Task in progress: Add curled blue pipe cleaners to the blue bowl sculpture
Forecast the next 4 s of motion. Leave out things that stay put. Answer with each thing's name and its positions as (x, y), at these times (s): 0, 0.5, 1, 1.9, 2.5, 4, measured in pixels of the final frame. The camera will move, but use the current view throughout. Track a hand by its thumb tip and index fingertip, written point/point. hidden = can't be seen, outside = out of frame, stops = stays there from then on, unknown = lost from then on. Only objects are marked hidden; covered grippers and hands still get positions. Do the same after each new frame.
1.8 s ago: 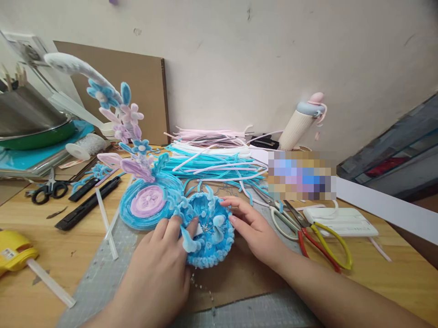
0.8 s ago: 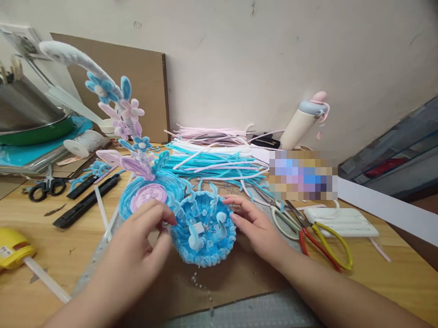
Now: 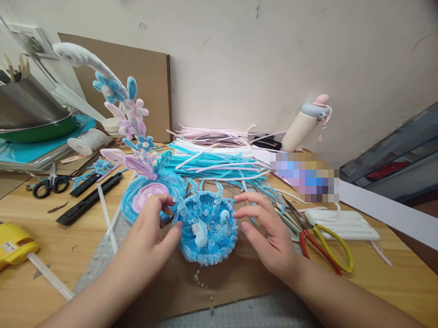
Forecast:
left hand: (179, 218)/(174, 207) (178, 220)/(175, 206) (180, 220)/(176, 207) (185, 221)/(182, 205) (188, 222)/(184, 205) (184, 217)/(181, 199)
right hand: (244, 222)/(233, 218) (240, 226)/(222, 212) (242, 215)/(227, 205) (229, 211)/(228, 216) (230, 212)/(229, 216) (229, 214)/(232, 221)

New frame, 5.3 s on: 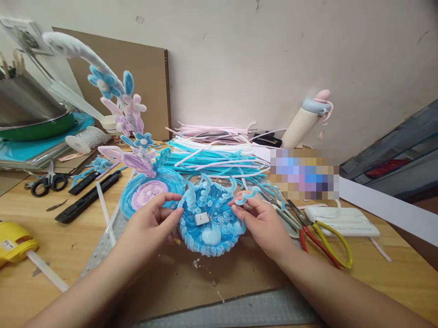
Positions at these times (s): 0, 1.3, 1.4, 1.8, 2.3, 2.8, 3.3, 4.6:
left hand: (188, 207)/(183, 200) (181, 253)/(201, 252) (182, 251)/(201, 250) (189, 246)/(205, 245) (172, 233)/(189, 241) (181, 237)/(201, 228) (188, 235)/(197, 232) (188, 229)/(194, 225)
right hand: (231, 206)/(234, 213) (233, 208)/(232, 212) (233, 208)/(232, 212) (232, 208)/(232, 212) (232, 208)/(232, 212) (232, 208)/(232, 213) (232, 208)/(231, 212) (230, 216)/(227, 218)

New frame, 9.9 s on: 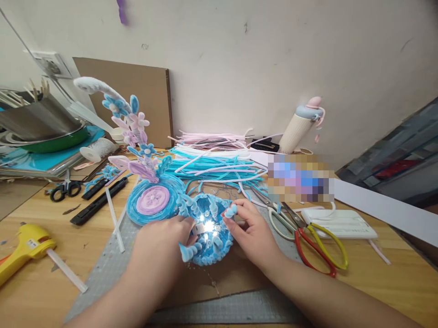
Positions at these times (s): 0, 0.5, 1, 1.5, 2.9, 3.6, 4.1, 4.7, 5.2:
left hand: (191, 235)/(189, 238) (186, 237)/(187, 244) (190, 235)/(187, 243) (190, 233)/(188, 242) (187, 232)/(190, 239) (178, 235)/(180, 243) (173, 207)/(172, 209) (177, 213)/(176, 203) (183, 221)/(181, 204)
right hand: (225, 218)/(222, 219) (224, 217)/(221, 218) (224, 218)/(221, 218) (224, 217)/(221, 218) (225, 217)/(222, 218) (225, 216)/(222, 216) (227, 212)/(224, 214) (243, 205)/(236, 198) (259, 205)/(257, 202)

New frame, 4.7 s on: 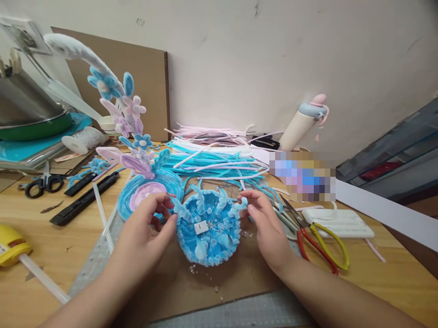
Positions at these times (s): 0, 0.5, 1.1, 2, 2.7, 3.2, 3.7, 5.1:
short blue pipe cleaner piece: hidden hidden hidden hidden (262, 242) (280, 200) outside outside
left hand: (176, 213)/(175, 202) (183, 222)/(180, 202) (178, 217)/(178, 207) (163, 202)/(162, 193) (123, 232)/(118, 214) (131, 266)/(133, 249) unknown
right hand: (249, 205)/(241, 197) (269, 205)/(266, 202) (268, 195)/(264, 205) (230, 193)/(232, 191) (260, 215)/(265, 222) (296, 197)/(295, 199) outside outside

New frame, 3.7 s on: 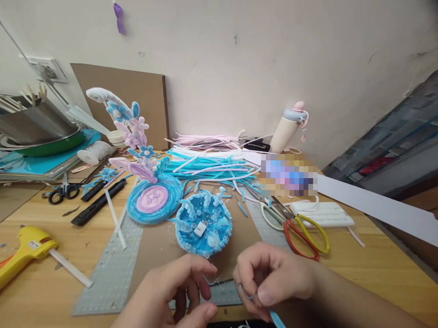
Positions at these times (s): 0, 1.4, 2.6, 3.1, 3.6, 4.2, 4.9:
short blue pipe cleaner piece: (276, 319) (293, 314) hidden (277, 318) (271, 319) (284, 301) (299, 281)
right hand: (262, 308)/(255, 297) (224, 287)/(231, 296) (225, 292)/(228, 303) (224, 282)/(230, 293) (222, 288)/(227, 292) (225, 284)/(227, 294) (233, 303)/(227, 298)

